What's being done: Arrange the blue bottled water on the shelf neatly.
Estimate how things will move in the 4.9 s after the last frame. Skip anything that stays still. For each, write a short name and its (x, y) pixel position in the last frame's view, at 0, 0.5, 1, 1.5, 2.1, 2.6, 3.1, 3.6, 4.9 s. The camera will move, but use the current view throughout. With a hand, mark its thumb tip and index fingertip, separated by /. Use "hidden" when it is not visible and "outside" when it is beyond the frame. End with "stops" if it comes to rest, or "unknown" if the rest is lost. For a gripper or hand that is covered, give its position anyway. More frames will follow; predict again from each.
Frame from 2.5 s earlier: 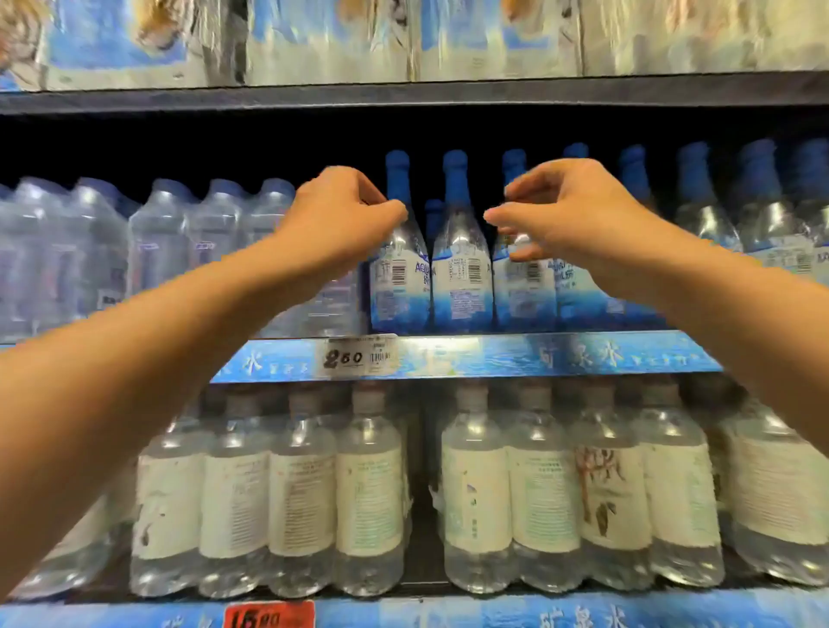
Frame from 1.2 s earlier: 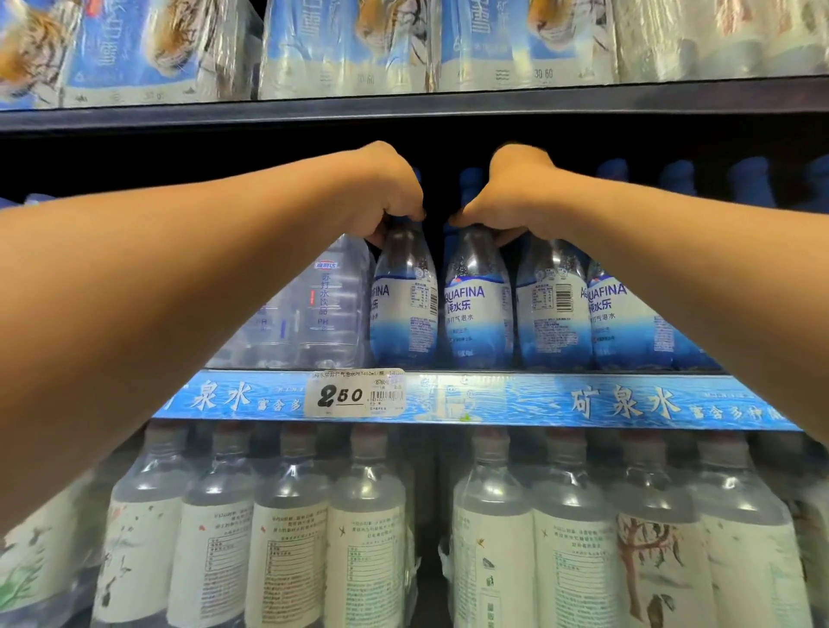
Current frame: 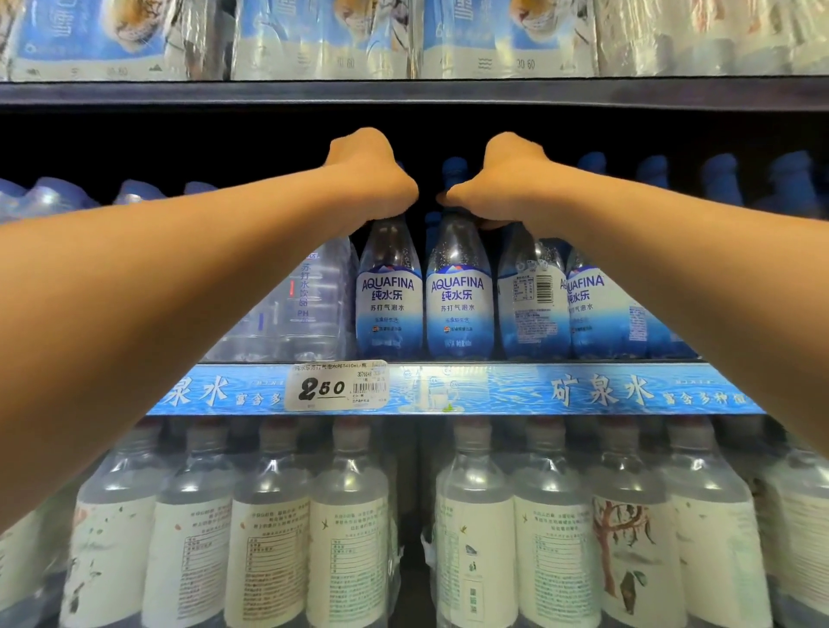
blue Aquafina bottle: (389, 278) (401, 307) stops
blue Aquafina bottle: (532, 276) (532, 276) (535, 273) (531, 277) (535, 277) (528, 278) (531, 276) (528, 278) (551, 313)
blue Aquafina bottle: (602, 287) (602, 287) (655, 270) (643, 272) (642, 275) (633, 276) (636, 275) (632, 276) (754, 283)
blue Aquafina bottle: (654, 175) (654, 175) (654, 175) (654, 175) (654, 175) (654, 175) (654, 175) (654, 175) (721, 276)
blue Aquafina bottle: (723, 184) (723, 184) (723, 184) (723, 184) (723, 184) (723, 184) (723, 184) (723, 184) (772, 273)
left hand: (408, 192)/(394, 186) (512, 170)/(488, 176) (551, 188)/(534, 178) (561, 216)/(530, 192) (559, 215)/(534, 190) (544, 213)/(526, 196) (545, 211)/(524, 195) (543, 211)/(523, 193) (677, 203)/(655, 198)
right hand: (435, 198)/(469, 193) (575, 185)/(604, 175) (570, 209)/(635, 199) (572, 205)/(604, 192) (570, 205)/(598, 194) (569, 205)/(591, 200) (569, 206)/(592, 196) (570, 207)/(588, 202) (703, 202)/(766, 191)

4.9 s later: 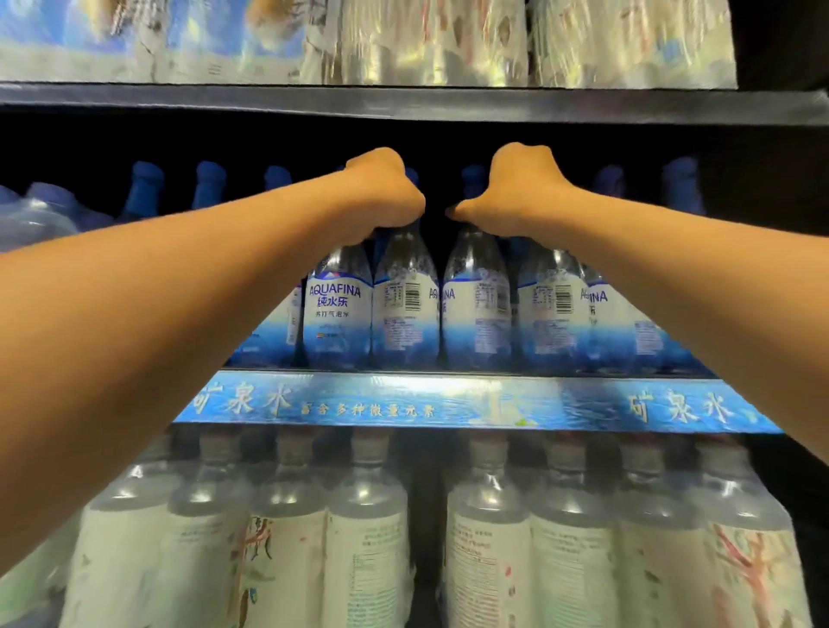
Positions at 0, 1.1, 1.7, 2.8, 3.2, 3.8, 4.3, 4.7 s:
blue Aquafina bottle: (405, 284) (415, 284) (409, 284) (408, 309) stops
blue Aquafina bottle: (475, 282) (483, 284) (480, 283) (490, 295) stops
blue Aquafina bottle: (622, 304) (622, 304) (622, 304) (622, 304) (662, 281) (676, 285) stops
left hand: (421, 211)/(409, 205) (430, 221)/(423, 201) (425, 220)/(421, 195) (502, 191)/(478, 192) (553, 193)/(546, 198) (576, 222)/(568, 194) (569, 216)/(555, 203) (555, 217)/(558, 202)
right hand: (443, 211)/(493, 201) (458, 214)/(476, 201) (473, 208)/(472, 200) (574, 196)/(605, 189) (583, 195)/(642, 188) (592, 215)/(625, 197) (598, 206)/(615, 199) (576, 217)/(616, 203)

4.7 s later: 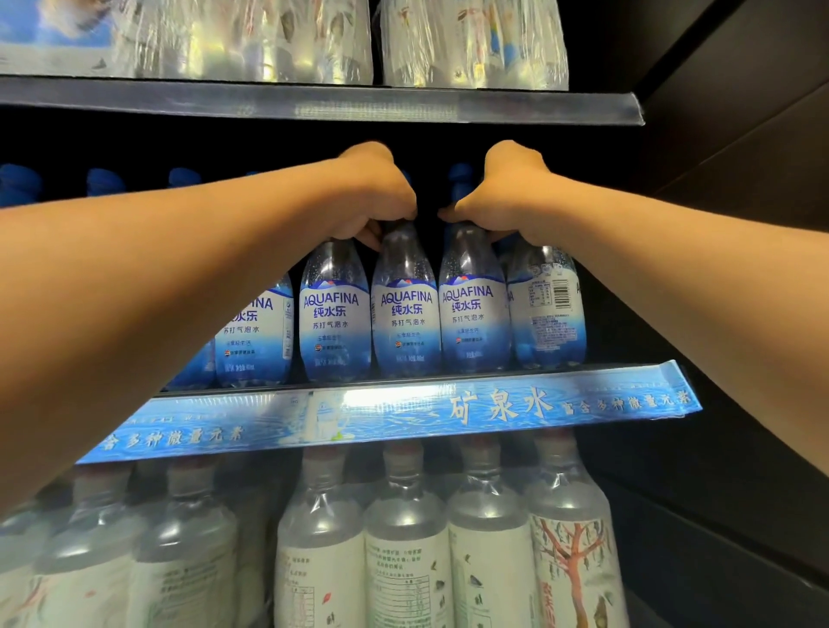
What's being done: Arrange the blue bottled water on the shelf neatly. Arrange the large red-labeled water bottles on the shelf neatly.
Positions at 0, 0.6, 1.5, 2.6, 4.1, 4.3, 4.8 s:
blue Aquafina bottle: (473, 285) (472, 287) (475, 284) (479, 288) (497, 218) (497, 218) hidden
blue Aquafina bottle: (545, 286) (545, 286) (542, 279) (543, 281) (592, 305) hidden hidden
left hand: (410, 218)/(407, 203) (428, 218)/(406, 206) (476, 213)/(473, 202) (493, 224)/(471, 207) (231, 293)/(226, 322) outside unknown
right hand: (428, 218)/(466, 203) (441, 209)/(472, 202) (496, 209)/(539, 199) (510, 209)/(529, 198) (353, 243)/(376, 243) (73, 552)/(144, 463) unknown

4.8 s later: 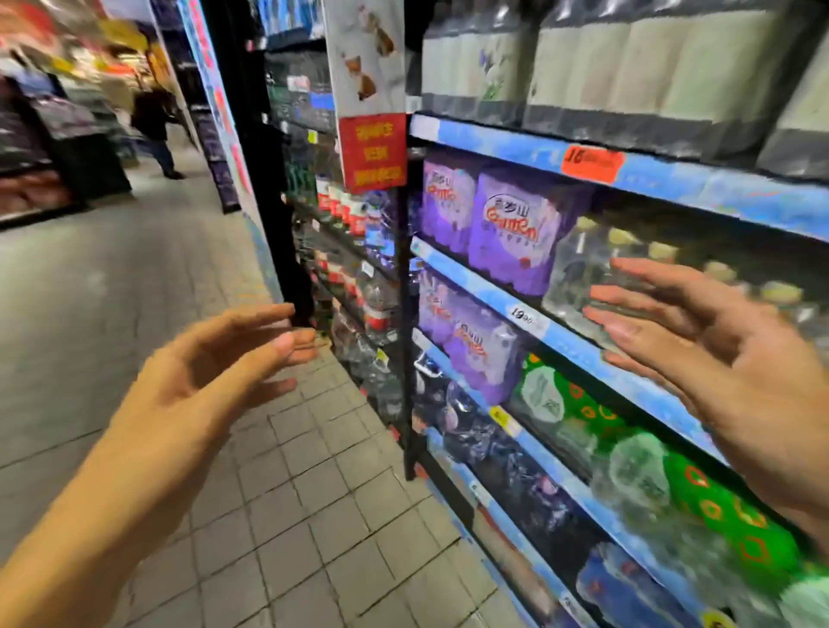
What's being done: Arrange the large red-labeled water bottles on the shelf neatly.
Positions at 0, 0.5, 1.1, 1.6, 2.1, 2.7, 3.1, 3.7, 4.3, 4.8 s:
left hand: (287, 350)/(296, 311) (116, 492)/(132, 470) (140, 399)/(137, 403) (117, 308)/(119, 321) (175, 252)/(182, 259) (258, 243)/(266, 244) (303, 277)/(311, 277) (350, 325)/(356, 319) (364, 328)/(364, 312) (361, 333)/(364, 313)
right hand: (617, 344)/(608, 271) (398, 430)/(395, 397) (291, 340)/(292, 333) (254, 299)/(256, 289) (273, 266)/(286, 266) (301, 260)/(315, 260) (326, 288)/(338, 285) (360, 319)/(375, 316) (352, 290)/(380, 293) (355, 297)/(380, 294)

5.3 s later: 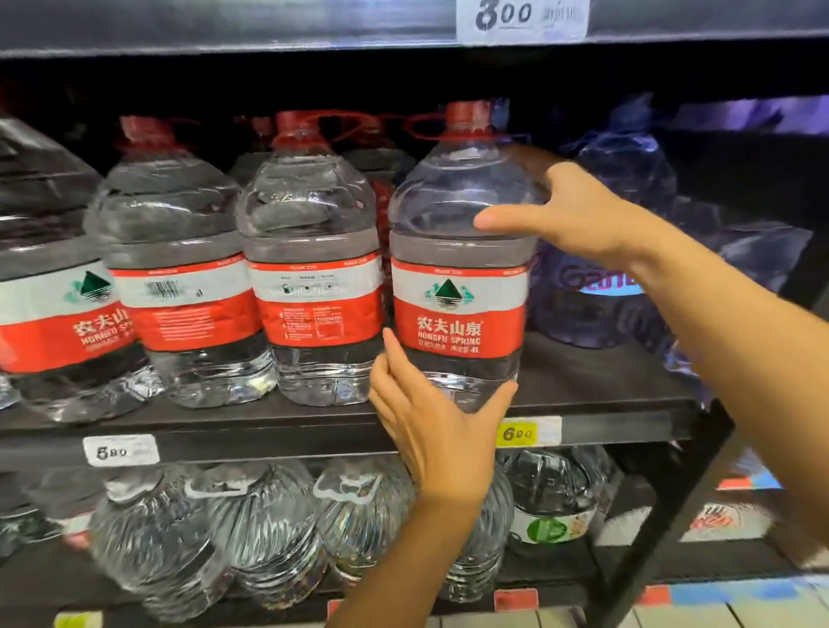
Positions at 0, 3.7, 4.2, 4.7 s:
large red-labeled water jug: (462, 265) (444, 287) stops
left hand: (518, 383)/(390, 328) (364, 370)/(251, 327) (376, 363)/(260, 333) (379, 385)/(261, 344)

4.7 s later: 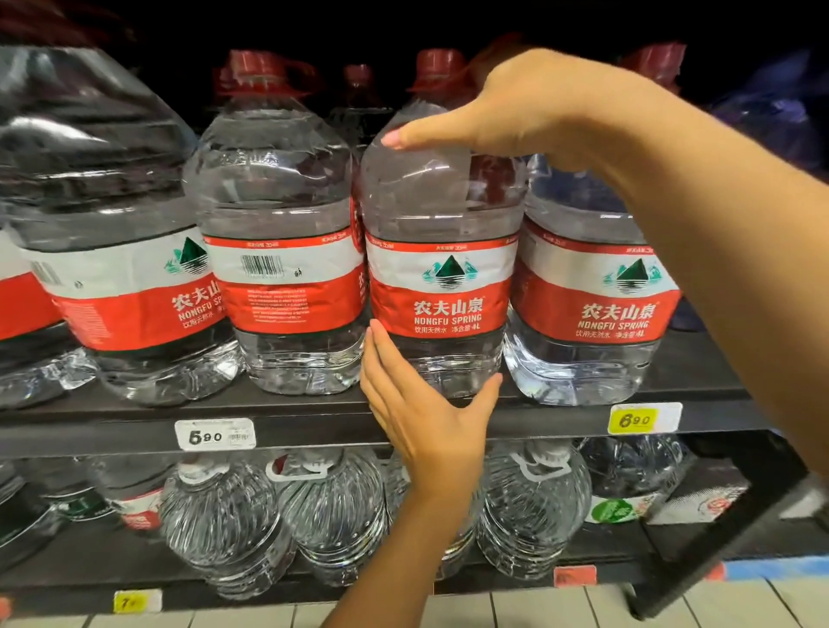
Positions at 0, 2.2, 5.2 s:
large red-labeled water jug: (443, 237) (433, 257) (433, 257)
large red-labeled water jug: (281, 236) (286, 242) (317, 239)
left hand: (501, 369)/(375, 323) (303, 105)/(227, 127) (374, 358)/(232, 311)
right hand: (387, 122)/(457, 142) (216, 226)/(329, 179) unknown

